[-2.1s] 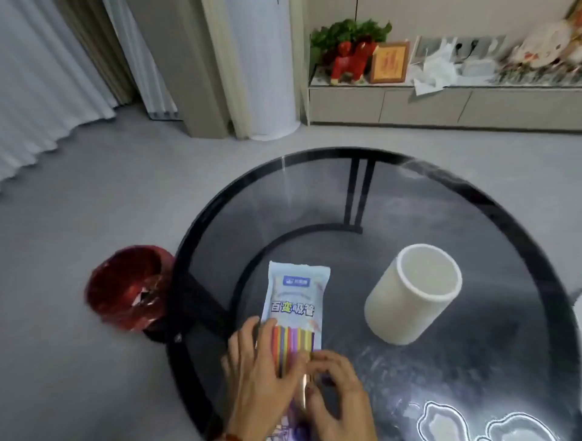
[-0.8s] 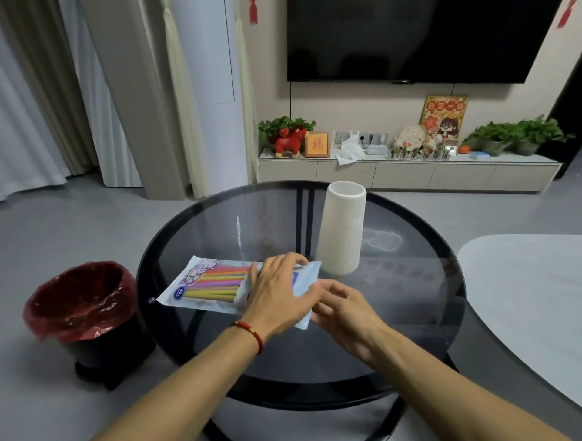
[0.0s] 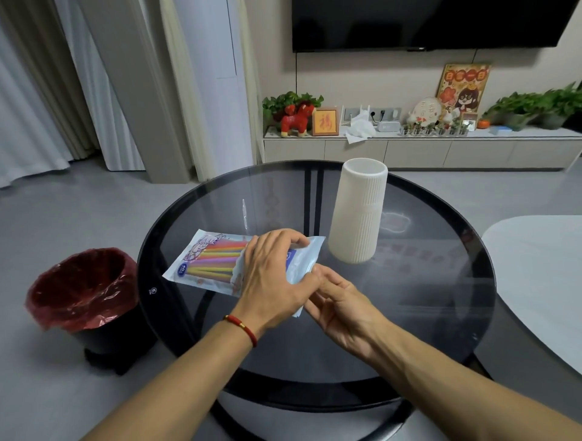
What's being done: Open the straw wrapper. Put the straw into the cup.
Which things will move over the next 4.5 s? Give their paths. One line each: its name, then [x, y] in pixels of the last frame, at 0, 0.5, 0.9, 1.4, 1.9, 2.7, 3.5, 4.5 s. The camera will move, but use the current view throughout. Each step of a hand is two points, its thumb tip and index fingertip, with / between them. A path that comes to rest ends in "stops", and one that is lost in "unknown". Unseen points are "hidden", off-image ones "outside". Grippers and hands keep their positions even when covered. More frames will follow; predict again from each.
plastic packet of colorful straws: [246, 267] [245, 273] [253, 273] [250, 281] [244, 281] [232, 296] [213, 299] [199, 303]
bunch of orange, pink and purple straws: hidden hidden hidden hidden hidden [315, 286] [324, 282] [369, 234]
left hand: [321, 269]/[306, 245] [315, 278]/[304, 274] [321, 283]/[321, 273] [323, 314]/[310, 283] [309, 309]/[313, 246] [314, 331]/[322, 263] [313, 289]/[305, 290] [310, 300]/[306, 294]
right hand: [306, 270]/[294, 266] [317, 271]/[314, 285] [318, 273]/[326, 289] [329, 292]/[338, 302] [326, 282]/[322, 279] [332, 276]/[334, 279] [336, 263]/[333, 276] [350, 247]/[361, 255]

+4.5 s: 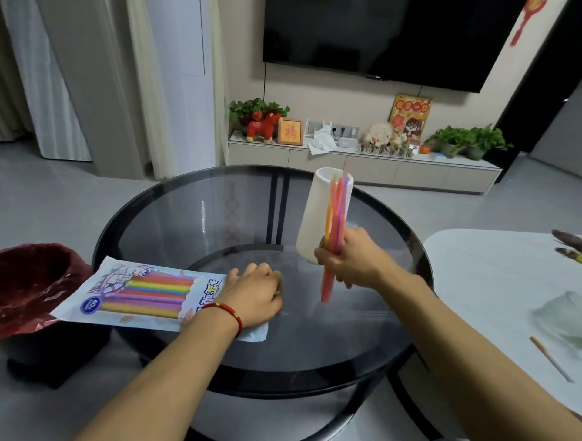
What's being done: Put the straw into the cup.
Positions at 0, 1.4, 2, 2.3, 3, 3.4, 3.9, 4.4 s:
plastic packet of colorful straws: [168, 299] [175, 299] [180, 296] [184, 297] [157, 302] [167, 302] [154, 303] [158, 305]
bunch of orange, pink and purple straws: [335, 236] [341, 177] [343, 173] stops
bunch of yellow, blue and purple straws: hidden hidden [279, 293] [275, 295] [270, 281] [295, 274] [383, 227] [343, 230]
left hand: [279, 296]/[275, 291] [280, 273]/[279, 259] [263, 337]/[275, 260] [269, 336]/[281, 264] [268, 287]/[262, 285] [277, 286]/[267, 289] [279, 295]/[270, 297] [283, 296]/[281, 282]
right hand: [319, 247]/[328, 255] [329, 148]/[340, 155] [300, 279]/[298, 282] [280, 284]/[285, 291] [347, 246]/[343, 245] [297, 264]/[294, 268] [350, 226]/[344, 242] [327, 240]/[331, 253]

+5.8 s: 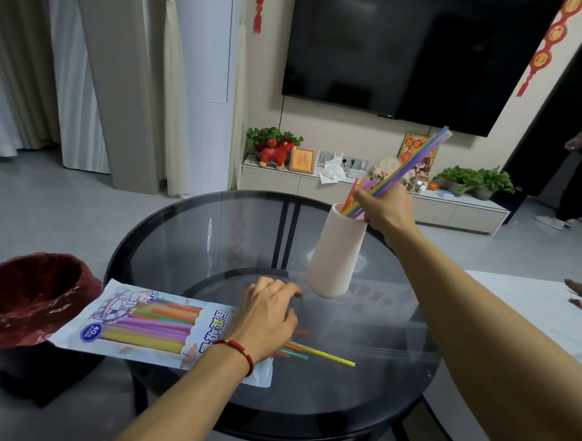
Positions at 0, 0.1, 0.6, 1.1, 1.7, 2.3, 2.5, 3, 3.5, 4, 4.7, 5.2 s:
plastic packet of colorful straws: [168, 331] [168, 331] [168, 331] [181, 331] [174, 329] [178, 328] [178, 325] [185, 326] [176, 328] stops
bunch of yellow, blue and purple straws: [391, 179] [378, 185] [360, 213] stops
bunch of red, yellow, teal and purple straws: [293, 347] [293, 347] [293, 347] [289, 343] [281, 336] [317, 332] [320, 320] [352, 318] [426, 250] [369, 275] [380, 266] [389, 276]
left hand: [292, 303]/[302, 289] [292, 303]/[301, 288] [298, 342]/[284, 292] [273, 387]/[276, 298] [274, 345]/[275, 324] [287, 328]/[278, 326] [293, 325]/[280, 323] [295, 339]/[286, 335] [289, 341]/[281, 340] [286, 345]/[279, 346] [340, 334]/[339, 320] [313, 299]/[321, 290]
right hand: [358, 187]/[363, 202] [354, 186]/[363, 201] [374, 183]/[372, 179] [278, 368]/[294, 328] [324, 340]/[339, 350] [332, 310]/[313, 317] [326, 298]/[320, 306] [323, 304]/[314, 317] [383, 251]/[378, 268] [341, 292]/[342, 305] [330, 291]/[328, 307] [360, 263]/[352, 279]

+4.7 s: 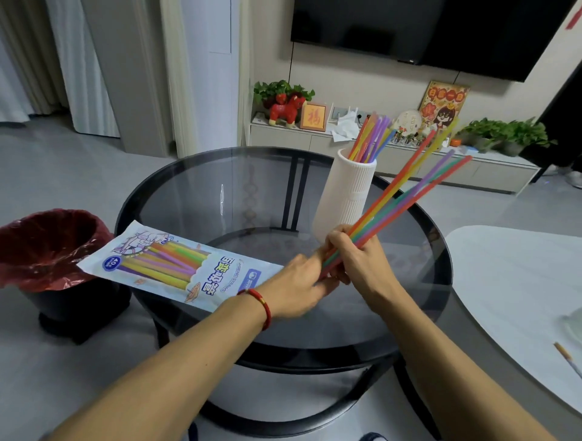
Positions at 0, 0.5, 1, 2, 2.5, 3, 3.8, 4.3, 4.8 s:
plastic packet of colorful straws: [182, 270] [182, 270] [182, 270] [182, 270] [182, 270] [193, 264] [190, 262] [179, 263] [200, 264]
bunch of red, yellow, teal and purple straws: [385, 208] [392, 218] [447, 177] [360, 152] hidden hidden hidden hidden hidden
bunch of yellow, green and purple straws: [286, 303] [286, 303] [286, 303] [286, 303] [286, 303] [283, 291] [281, 282] [283, 275] [328, 262]
left hand: [341, 277]/[341, 265] [314, 242]/[324, 235] [288, 215]/[309, 218] [276, 213]/[285, 216] [278, 263]/[285, 230] [265, 319]/[284, 244] [267, 300]/[282, 240] [284, 291]/[281, 273] [306, 267]/[302, 259]
right hand: [332, 236]/[330, 252] [364, 206]/[355, 223] [413, 161]/[399, 173] [368, 113]/[403, 78] [351, 163]/[346, 159] [270, 299]/[279, 280] [284, 287]/[298, 291] [334, 277]/[331, 293] [319, 244]/[309, 256]

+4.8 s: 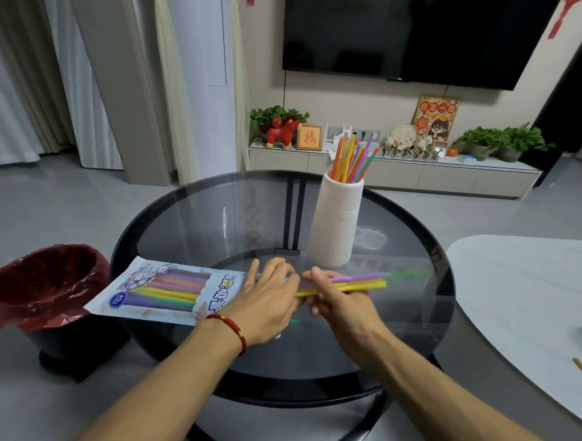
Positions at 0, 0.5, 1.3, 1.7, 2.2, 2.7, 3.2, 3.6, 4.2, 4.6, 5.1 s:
plastic packet of colorful straws: [191, 296] [165, 300] [161, 300] [161, 300] [161, 300] [161, 300] [161, 300] [167, 301] [185, 257] [180, 279] [178, 293]
bunch of yellow, green and purple straws: [318, 287] [374, 246] [356, 242] [383, 244] [445, 130] [355, 165] [352, 176] [352, 176] hidden hidden hidden
bunch of purple, teal, yellow and red straws: hidden hidden [290, 320] [290, 320] [290, 320] [290, 320] [290, 320] [272, 314] [285, 309] [279, 296] [303, 281]
left hand: [299, 292]/[296, 283] [287, 300]/[279, 298] [289, 308]/[282, 305] [295, 297]/[295, 283] [283, 277]/[287, 256] [282, 275]/[286, 252] [278, 299]/[286, 252] [237, 347]/[263, 268] [239, 312]/[282, 254] [231, 314]/[271, 253] [283, 319]/[280, 274]
right hand: [310, 268]/[302, 281] [339, 243]/[326, 261] [328, 261]/[337, 283] [339, 252]/[334, 271] [385, 143]/[374, 157] [352, 141]/[357, 159] [351, 144]/[360, 118] [311, 282]/[313, 283] [282, 287]/[265, 305] [288, 294]/[282, 293] [354, 266]/[345, 265]

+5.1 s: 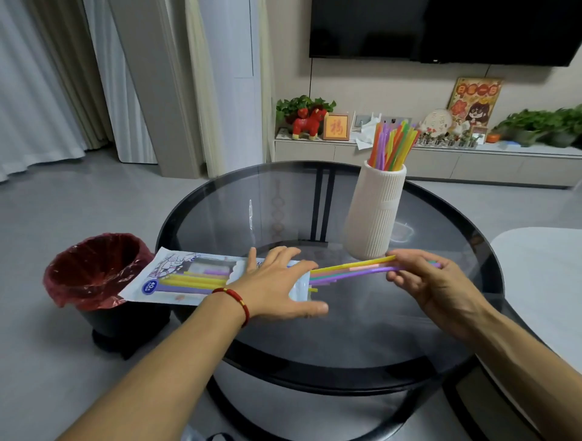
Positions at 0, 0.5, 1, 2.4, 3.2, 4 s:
plastic packet of colorful straws: [220, 279] [210, 288] [207, 287] [207, 287] [215, 287] [230, 254]
bunch of purple, teal, yellow and red straws: [341, 271] [405, 257] [410, 237] [399, 140] [396, 163] hidden
left hand: [322, 308]/[317, 263] [341, 293]/[332, 286] [328, 301]/[325, 277] [324, 251]/[325, 232] [282, 352]/[298, 271] [286, 304]/[337, 247]
right hand: [400, 256]/[387, 255] [367, 252]/[361, 267] [369, 257]/[373, 263] [389, 101]/[419, 96] [360, 250]/[363, 212] [332, 284]/[318, 291]

